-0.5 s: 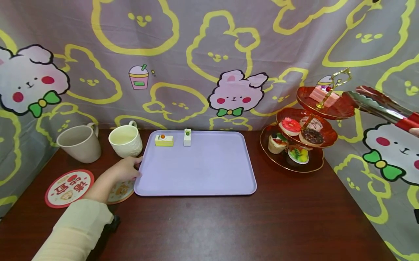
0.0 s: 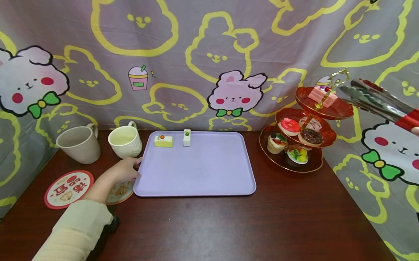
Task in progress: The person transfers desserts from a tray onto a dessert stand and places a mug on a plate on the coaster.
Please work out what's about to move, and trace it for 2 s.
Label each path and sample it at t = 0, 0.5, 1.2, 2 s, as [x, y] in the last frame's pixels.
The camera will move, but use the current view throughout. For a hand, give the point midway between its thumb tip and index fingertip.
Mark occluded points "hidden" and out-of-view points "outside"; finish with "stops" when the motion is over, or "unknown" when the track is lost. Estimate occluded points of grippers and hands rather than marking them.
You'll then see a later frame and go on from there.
metal tongs with red handles: hidden [345, 119] [260, 125] [211, 137]

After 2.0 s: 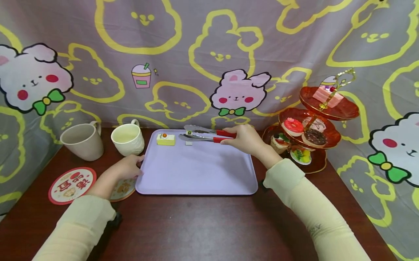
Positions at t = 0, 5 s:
metal tongs with red handles: [213, 136] [268, 131]
yellow cake slice with orange topping: [166, 139] [228, 119]
right hand: [222, 136] [282, 134]

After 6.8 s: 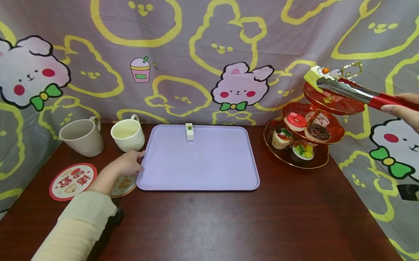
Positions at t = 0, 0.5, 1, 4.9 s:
metal tongs with red handles: [367, 97] [365, 105] [359, 106] hidden
yellow cake slice with orange topping: [318, 76] [319, 86] [318, 88] [321, 92]
right hand: [390, 100] [389, 107] [382, 108] unknown

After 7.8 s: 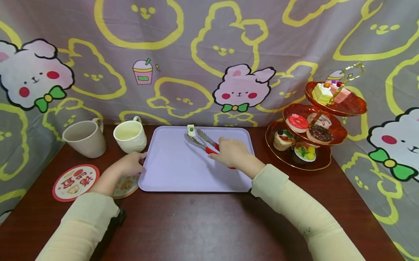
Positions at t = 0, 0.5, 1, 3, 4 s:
metal tongs with red handles: [209, 146] [213, 145] [214, 144] [247, 146] [283, 148]
white cake slice with green topping: [191, 132] [191, 132] [191, 132] [208, 133] [239, 131]
right hand: [215, 153] [218, 151] [220, 147] [256, 149] [296, 152]

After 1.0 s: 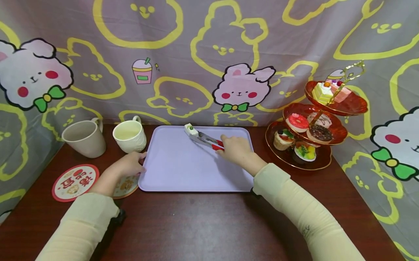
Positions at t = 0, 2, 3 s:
metal tongs with red handles: [214, 144] [247, 146] [283, 147]
white cake slice with green topping: [191, 131] [208, 133] [239, 131]
right hand: [220, 147] [256, 149] [296, 152]

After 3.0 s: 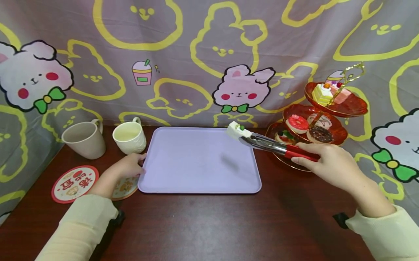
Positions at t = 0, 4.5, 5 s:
white cake slice with green topping: [239, 132] [350, 106] [350, 106]

